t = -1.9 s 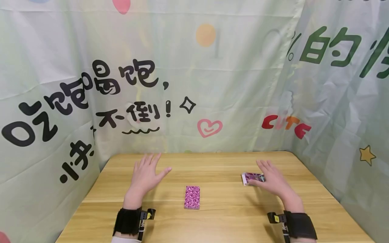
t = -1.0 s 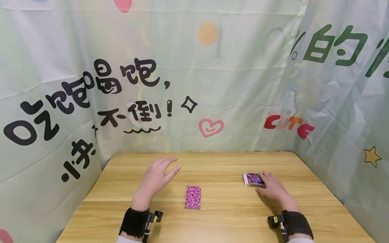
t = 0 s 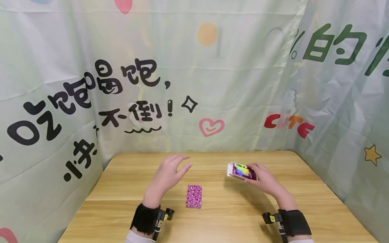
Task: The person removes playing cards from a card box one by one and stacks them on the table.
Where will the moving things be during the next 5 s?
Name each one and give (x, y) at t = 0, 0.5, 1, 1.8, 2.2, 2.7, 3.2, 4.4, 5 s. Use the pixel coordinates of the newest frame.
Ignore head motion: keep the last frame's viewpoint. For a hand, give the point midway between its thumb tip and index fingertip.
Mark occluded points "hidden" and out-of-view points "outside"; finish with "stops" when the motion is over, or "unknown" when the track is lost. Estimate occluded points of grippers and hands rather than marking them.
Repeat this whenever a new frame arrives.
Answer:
holographic card box: (242, 171) (227, 176) (223, 178) (222, 177) (227, 175) (230, 172) (229, 174) (226, 176) (222, 178)
pink patterned playing card: hidden hidden hidden (209, 176) (207, 172) (193, 171) (195, 189) (194, 197) (194, 197)
left hand: (194, 162) (213, 171) (214, 176) (212, 177) (206, 172) (191, 162) (197, 179) (204, 173) (214, 179)
right hand: (249, 174) (233, 178) (228, 180) (227, 179) (231, 177) (236, 175) (236, 176) (232, 178) (227, 179)

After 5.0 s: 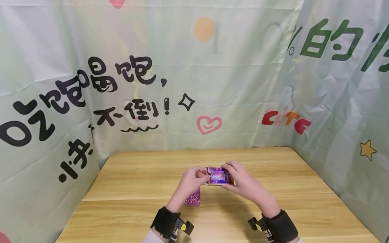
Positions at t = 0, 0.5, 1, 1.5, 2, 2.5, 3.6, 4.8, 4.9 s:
holographic card box: (219, 176) (223, 174) (226, 171) (227, 170) (227, 171) (226, 171) (221, 176) (228, 170) (228, 170)
pink patterned playing card: hidden (206, 174) (195, 166) (191, 183) (192, 194) (192, 198) stops
left hand: (212, 177) (206, 174) (191, 160) (194, 172) (194, 184) (193, 185) (213, 175) (193, 168) (193, 173)
right hand: (225, 177) (227, 176) (233, 173) (235, 172) (234, 173) (233, 173) (227, 177) (235, 173) (234, 172)

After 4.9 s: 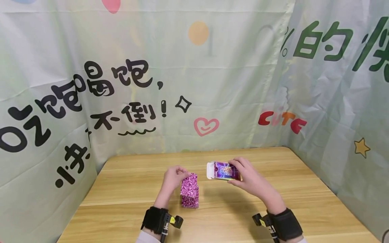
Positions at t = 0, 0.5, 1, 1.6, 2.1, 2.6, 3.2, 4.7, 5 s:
holographic card box: (226, 171) (225, 171) (224, 172) (222, 174) (219, 176) (224, 173) (224, 170) (221, 174) (220, 174)
pink patterned playing card: (190, 185) (190, 195) (191, 197) (191, 197) (191, 197) (191, 197) (191, 197) hidden hidden
pink patterned playing card: hidden hidden hidden hidden hidden (202, 171) (191, 174) (190, 197) (190, 197)
left hand: (191, 174) (191, 187) (191, 182) (209, 174) (210, 175) (199, 171) (191, 165) (196, 174) (208, 173)
right hand: (232, 173) (231, 174) (231, 174) (228, 176) (223, 177) (228, 175) (232, 173) (228, 176) (226, 176)

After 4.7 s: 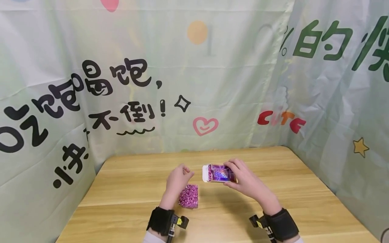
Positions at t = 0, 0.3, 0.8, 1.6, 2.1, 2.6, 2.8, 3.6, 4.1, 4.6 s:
pink patterned playing card: hidden hidden (206, 174) (190, 165) (189, 185) (190, 195) stops
left hand: (195, 174) (207, 173) (210, 175) (185, 157) (190, 175) (190, 189) (189, 187) (205, 171) (208, 176) (198, 168)

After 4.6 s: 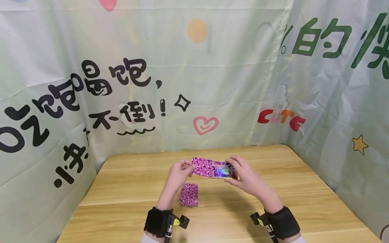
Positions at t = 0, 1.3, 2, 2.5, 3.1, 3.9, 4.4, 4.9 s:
pink patterned playing card: (202, 167) (190, 194) (190, 196) (190, 196) (190, 196) (190, 196) hidden hidden
pink patterned playing card: hidden hidden hidden hidden (206, 171) (190, 172) (190, 191) (191, 196)
left hand: (198, 166) (190, 187) (194, 174) (210, 171) (208, 173) (189, 162) (192, 182) (190, 186)

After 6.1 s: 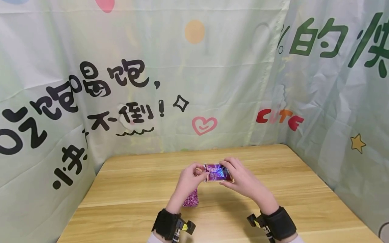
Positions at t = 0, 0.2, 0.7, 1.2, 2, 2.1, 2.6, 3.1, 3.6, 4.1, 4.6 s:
pink patterned playing card: hidden hidden (202, 169) (190, 170) (189, 194) stops
left hand: (210, 173) (210, 173) (200, 170) (188, 162) (190, 186) (190, 186) (189, 182) (199, 167) (210, 173) (206, 176) (195, 166)
right hand: (223, 174) (224, 174) (227, 172) (231, 170) (230, 171) (230, 171) (229, 171) (228, 172) (225, 174) (225, 173) (228, 172)

